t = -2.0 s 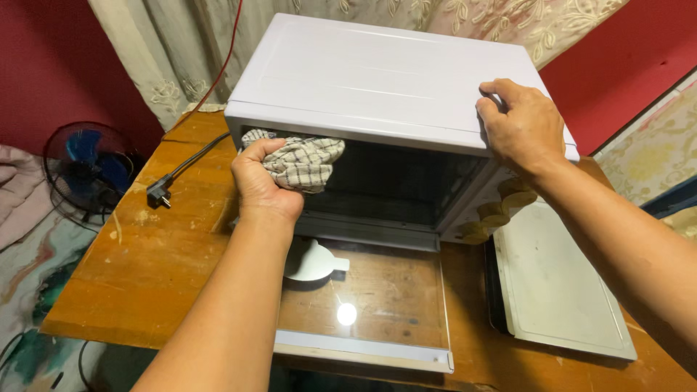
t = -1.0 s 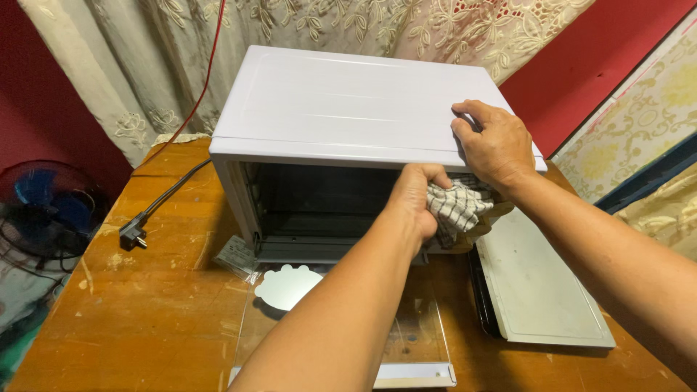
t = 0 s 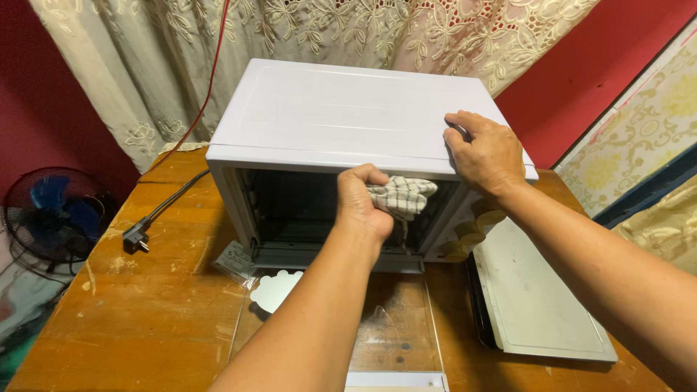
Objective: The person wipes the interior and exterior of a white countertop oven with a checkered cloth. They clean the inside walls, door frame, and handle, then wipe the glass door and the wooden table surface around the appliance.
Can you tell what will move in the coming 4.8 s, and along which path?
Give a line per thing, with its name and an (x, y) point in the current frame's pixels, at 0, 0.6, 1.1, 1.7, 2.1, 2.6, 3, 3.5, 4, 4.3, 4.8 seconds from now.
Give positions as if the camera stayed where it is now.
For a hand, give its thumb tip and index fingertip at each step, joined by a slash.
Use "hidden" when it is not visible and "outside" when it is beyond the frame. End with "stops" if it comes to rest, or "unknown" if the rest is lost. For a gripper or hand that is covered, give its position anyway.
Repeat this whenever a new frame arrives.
checkered cloth: (402, 197) (393, 199) (445, 224) (453, 209) (441, 200) (440, 206) (396, 222) (416, 197) (424, 212) (429, 222) (439, 241)
left hand: (381, 174)/(378, 175) (375, 184)/(381, 179) (431, 208)/(427, 202) (480, 232)/(469, 224) (456, 223)/(452, 223) (440, 215)/(436, 216) (366, 193)/(373, 187) (408, 182)/(410, 155) (418, 193)/(409, 178) (426, 217)/(429, 221) (428, 217)/(434, 233)
right hand: (448, 130)/(450, 117) (492, 142)/(489, 132) (504, 151)/(495, 137) (507, 150)/(496, 137) (508, 152)/(495, 139) (509, 150)/(498, 138) (497, 150)/(489, 142) (477, 142)/(475, 125) (479, 146)/(474, 130) (477, 141)/(471, 127) (476, 142)/(468, 129)

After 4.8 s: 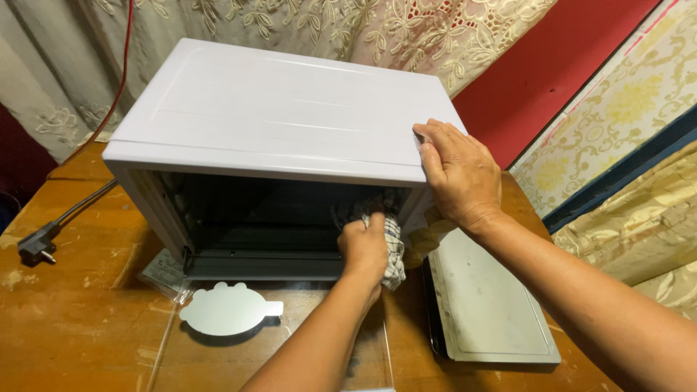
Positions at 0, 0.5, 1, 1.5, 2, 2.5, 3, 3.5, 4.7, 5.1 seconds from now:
checkered cloth: (390, 246) (394, 229) (401, 233) (388, 231) (384, 238) (395, 232) (400, 221) (392, 231) (407, 209) (408, 209)
left hand: (379, 220)/(385, 237) (376, 192)/(391, 203) (410, 207)/(410, 211) (406, 252)/(400, 249) (404, 252)/(397, 247) (409, 254)/(399, 242) (405, 231)/(401, 228) (399, 215)/(403, 224) (417, 221)/(411, 208) (420, 222)/(418, 213)

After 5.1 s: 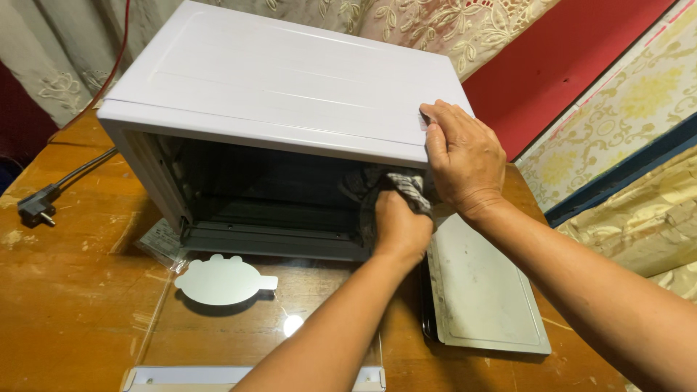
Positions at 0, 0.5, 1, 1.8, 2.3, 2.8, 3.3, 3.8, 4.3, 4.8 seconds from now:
checkered cloth: (405, 192) (396, 194) (393, 197) (392, 217) (384, 225) (376, 231) (377, 258) (383, 248) (384, 233) (392, 220)
left hand: (417, 206)/(415, 197) (408, 206)/(405, 205) (402, 208)/(398, 211) (405, 237)/(399, 227) (390, 244)/(388, 237) (383, 239)/(382, 241) (377, 246)/(379, 253) (381, 233)/(382, 234) (383, 230)/(385, 231) (392, 220)/(389, 217)

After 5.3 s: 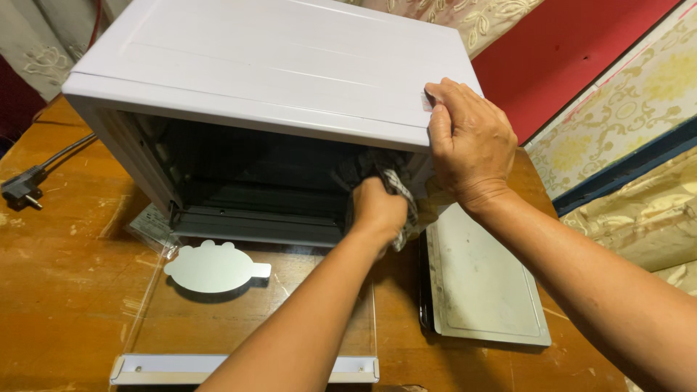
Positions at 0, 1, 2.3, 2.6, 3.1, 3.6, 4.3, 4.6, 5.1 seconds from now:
checkered cloth: (396, 196) (339, 157) (134, 159) (179, 205) (112, 158) (149, 215) (167, 142) (173, 141) (307, 157)
left hand: (393, 197)/(392, 192) (311, 138)/(308, 120) (127, 171)/(114, 152) (155, 205)/(148, 197) (167, 167)/(125, 129) (187, 229)/(169, 187) (127, 144)/(135, 114) (129, 134)/(134, 126) (278, 135)/(293, 125)

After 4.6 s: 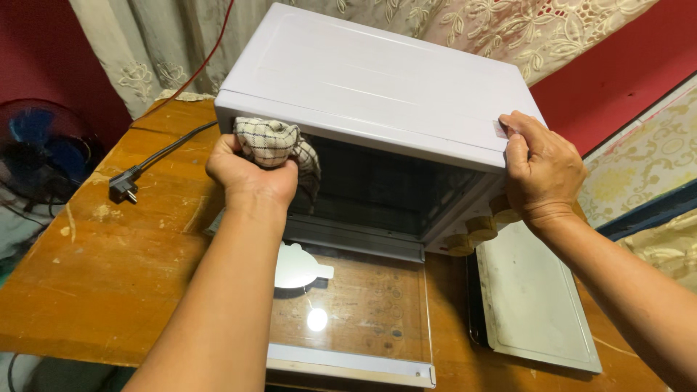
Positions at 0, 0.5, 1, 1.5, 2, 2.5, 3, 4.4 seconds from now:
checkered cloth: (272, 146) (391, 169) (458, 191) (394, 237) (281, 209) (377, 227) (290, 207) (333, 245)
left hand: (239, 136)/(246, 130) (366, 147)/(383, 140) (460, 188)/(466, 183) (388, 264)/(393, 259) (278, 231)/(280, 235) (374, 256)/(385, 251) (286, 239)/(289, 239) (345, 294)/(349, 265)
right hand: (519, 135)/(507, 120) (523, 138)/(512, 121) (524, 138)/(513, 121) (520, 139)/(510, 124) (520, 140)/(507, 127) (520, 138)/(512, 124) (526, 137)/(516, 124) (517, 143)/(506, 136)

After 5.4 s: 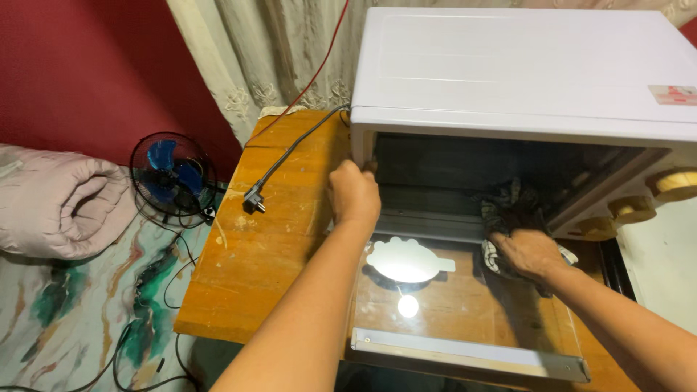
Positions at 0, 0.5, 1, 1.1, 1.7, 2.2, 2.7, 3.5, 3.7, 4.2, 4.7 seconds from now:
checkered cloth: (512, 234) (477, 231) (467, 235) (472, 233) (481, 232) (445, 251) (367, 206) (370, 224) (384, 198) (400, 193) (505, 195)
left hand: (369, 172)/(361, 176) (333, 94)/(340, 96) (379, 82)/(363, 86) (378, 76)/(367, 84) (364, 67)/(358, 96) (371, 64)/(352, 95) (367, 63)/(352, 99) (370, 67)/(359, 103) (371, 67)/(360, 103) (373, 65)/(360, 99) (373, 66)/(361, 90)
right hand: (493, 238)/(508, 251) (454, 249)/(476, 243) (445, 256)/(451, 233) (455, 254)/(460, 236) (465, 250)/(466, 238) (444, 215)/(436, 228) (374, 181)/(379, 193) (362, 206)/(361, 205) (405, 152)/(397, 151) (436, 154)/(403, 150) (566, 173)/(537, 158)

